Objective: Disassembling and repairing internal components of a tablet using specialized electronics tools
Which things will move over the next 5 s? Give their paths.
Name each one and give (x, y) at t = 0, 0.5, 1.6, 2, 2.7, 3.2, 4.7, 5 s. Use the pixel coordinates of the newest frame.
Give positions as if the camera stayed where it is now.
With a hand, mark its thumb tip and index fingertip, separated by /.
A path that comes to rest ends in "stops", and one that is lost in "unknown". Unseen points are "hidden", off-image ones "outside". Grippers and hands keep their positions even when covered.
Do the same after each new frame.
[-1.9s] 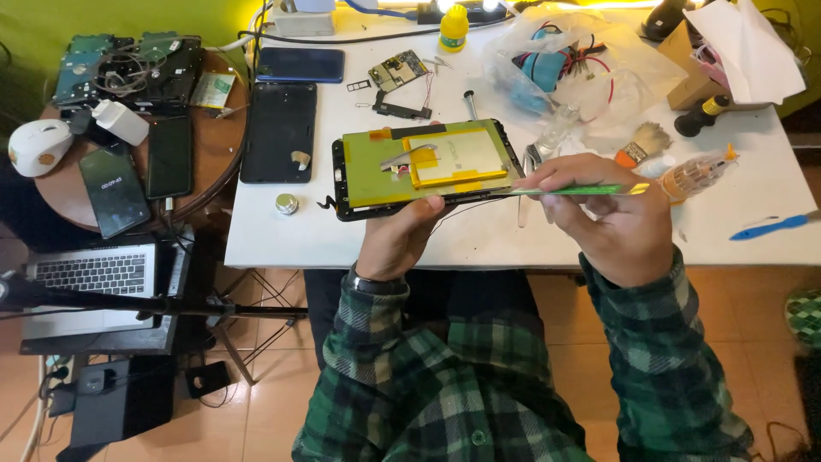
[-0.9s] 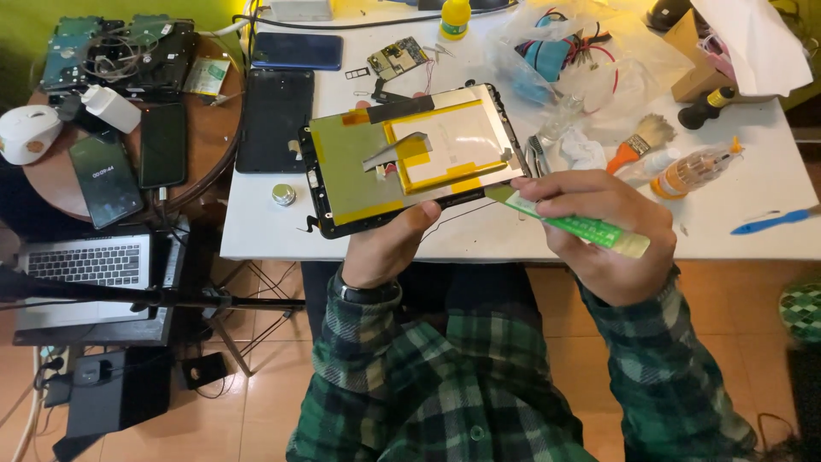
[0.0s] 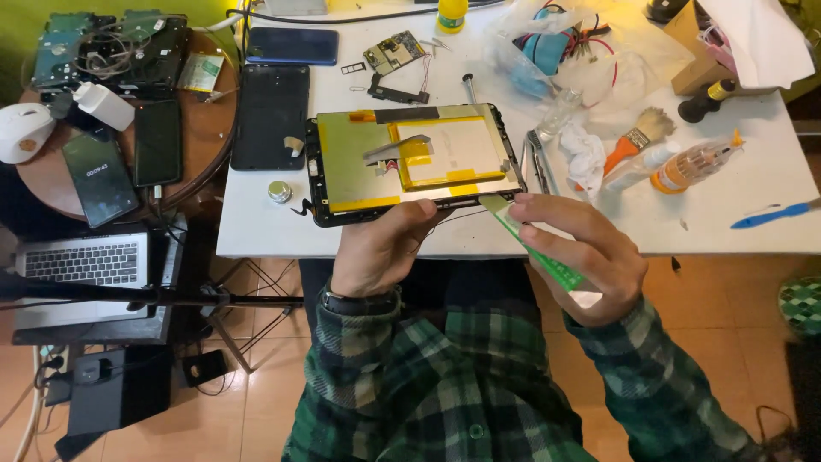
green and white metal pry tool: (540, 252) (526, 247) (639, 237) (641, 256) (657, 262) (663, 265) (627, 209) (628, 217)
left hand: (430, 205)/(404, 145) (422, 204)/(430, 148) (419, 237)/(399, 169) (413, 243)/(394, 173) (401, 238)/(385, 158) (397, 242)/(373, 155) (409, 239)/(392, 162) (408, 241)/(388, 164)
right hand: (518, 243)/(529, 232) (516, 245)/(513, 246) (612, 238)/(611, 230) (604, 260)/(610, 251) (613, 269)/(640, 251) (620, 275)/(633, 253) (569, 223)/(590, 206) (564, 229)/(583, 216)

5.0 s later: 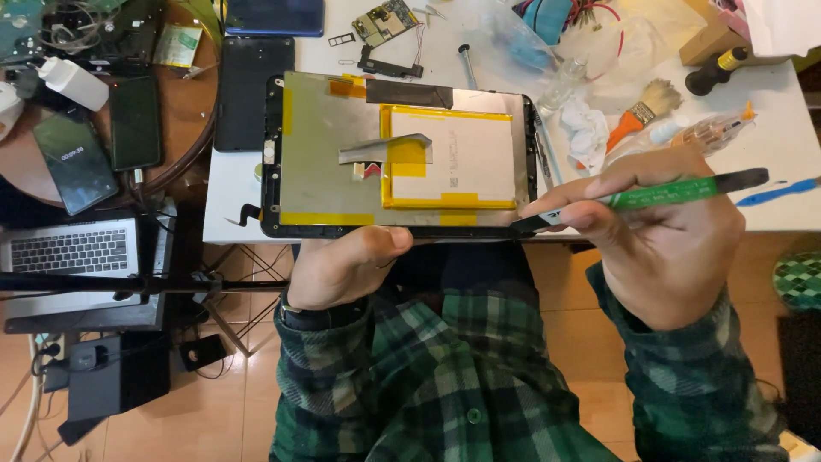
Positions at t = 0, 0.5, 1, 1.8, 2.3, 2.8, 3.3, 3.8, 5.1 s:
opened tablet with yellow-taped battery: (399, 157) (405, 159) (409, 155) (393, 154) (381, 147) (412, 107) (419, 87) (416, 88) (421, 102)
green and white metal pry tool: (641, 199) (614, 196) (612, 187) (662, 219) (617, 213) (540, 138) (522, 125) (509, 126) (500, 115)
left hand: (402, 227)/(379, 144) (408, 232)/(394, 153) (404, 231)/(398, 151) (399, 238)/(380, 150) (397, 230)/(371, 149) (404, 147)/(398, 115) (440, 141)/(425, 100) (452, 140)/(429, 106) (456, 152)/(434, 122)
right hand: (571, 214)/(591, 198) (552, 230)/(554, 202) (549, 218)/(555, 192) (571, 238)/(597, 207) (544, 221)/(576, 196) (495, 144)/(500, 137) (484, 125)/(502, 117) (476, 126)/(494, 119) (462, 125)/(479, 121)

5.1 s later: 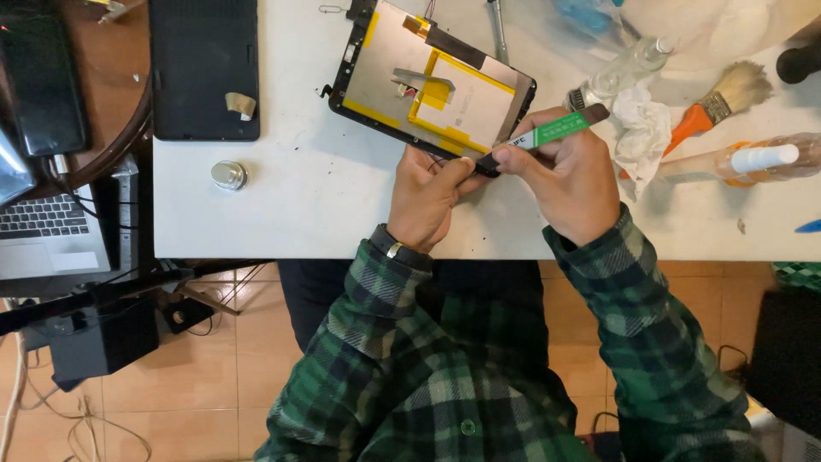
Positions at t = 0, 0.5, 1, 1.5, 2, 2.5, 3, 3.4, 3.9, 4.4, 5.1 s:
green and white metal pry tool: (544, 133) (542, 139) (524, 170) (551, 158) (546, 160) (569, 179) (553, 175) (545, 172) (530, 170) (506, 215) (564, 209)
right hand: (491, 143)/(513, 134) (490, 143)/(513, 137) (489, 162)/(502, 154) (507, 158)/(528, 150) (507, 160)/(525, 152) (522, 168)/(546, 164) (511, 165)/(535, 160) (505, 162)/(526, 159) (498, 159)/(513, 157) (482, 185)/(480, 173) (527, 184)/(530, 176)

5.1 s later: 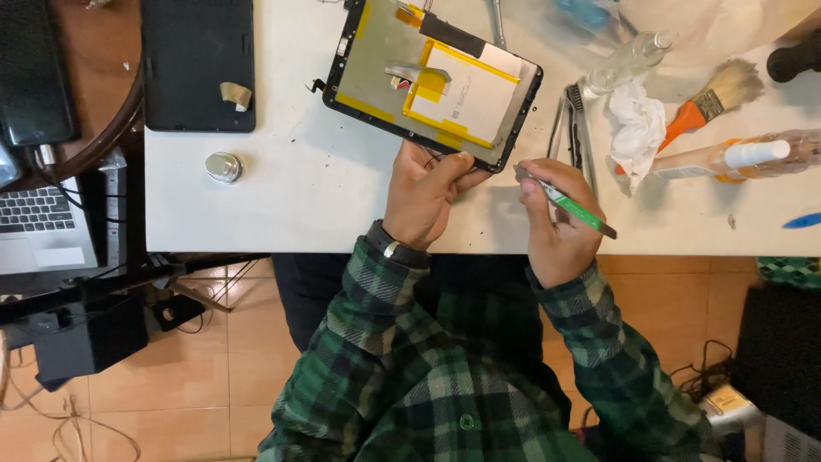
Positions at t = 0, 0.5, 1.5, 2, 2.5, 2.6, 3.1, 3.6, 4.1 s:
opened tablet with yellow-taped battery: (432, 80) (453, 91) (429, 146) (418, 169) (421, 160) (421, 160) (428, 159) (422, 144) (414, 128)
green and white metal pry tool: (564, 203) (513, 205) hidden hidden hidden hidden hidden hidden hidden
left hand: (470, 157)/(449, 110) (462, 179)/(460, 126) (386, 137)/(388, 89) (377, 107)/(392, 93) (381, 81)/(404, 74) (372, 84)/(393, 77) (385, 76)/(403, 81) (407, 89)/(395, 66) (377, 103)/(383, 81)
right hand: (528, 177)/(531, 170) (588, 141)/(575, 110) (450, 151)/(453, 139) (472, 85)/(459, 77) (473, 89)/(464, 89) (476, 89)/(466, 92) (480, 80)/(471, 82) (449, 113)/(449, 57) (446, 117)/(439, 76)

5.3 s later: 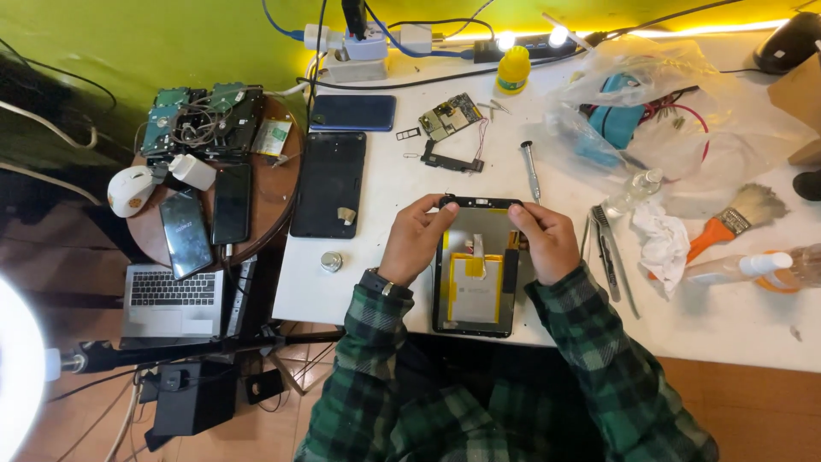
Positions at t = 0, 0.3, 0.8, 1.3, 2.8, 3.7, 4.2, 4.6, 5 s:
opened tablet with yellow-taped battery: (477, 267) (482, 266) (483, 265) (489, 266) (492, 252) (481, 223) (499, 245) (480, 256) (480, 249)
left hand: (456, 205)/(462, 204) (458, 202)/(466, 203) (450, 206)/(461, 210) (459, 205)/(470, 208) (449, 250)/(459, 232) (441, 222)/(447, 210) (393, 231)/(400, 214) (363, 249)/(367, 236) (414, 220)/(412, 214)
right hand: (511, 205)/(508, 205) (505, 205)/(503, 206) (520, 205)/(511, 208) (534, 209)/(521, 217) (538, 196)/(531, 213) (524, 196)/(524, 169) (539, 234)/(546, 203) (513, 241)/(528, 214) (499, 243)/(521, 221)

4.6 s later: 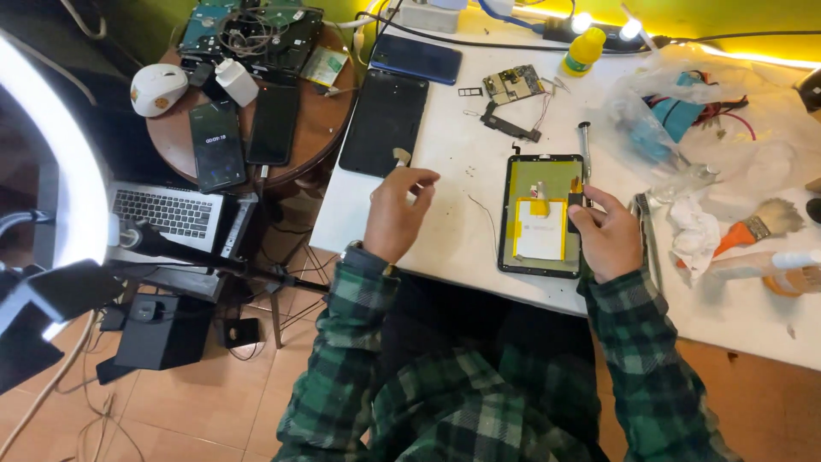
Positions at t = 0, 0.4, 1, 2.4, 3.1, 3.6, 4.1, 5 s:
silver precision screwdriver: (585, 151) (585, 151) (585, 151) (574, 156) (576, 164) (583, 169) (602, 166) (572, 174)
left hand: (428, 189)/(436, 176) (466, 177)/(468, 170) (472, 165)/(467, 163) (483, 196)/(483, 181) (487, 197)/(483, 186) (493, 203)/(487, 188) (468, 196)/(467, 181) (478, 181)/(477, 175)
right hand: (571, 209)/(587, 187) (553, 210)/(574, 195) (576, 208)/(591, 195) (573, 165)/(659, 120) (577, 170)/(660, 134) (581, 175)/(673, 142) (607, 166)/(686, 144) (578, 180)/(653, 161)

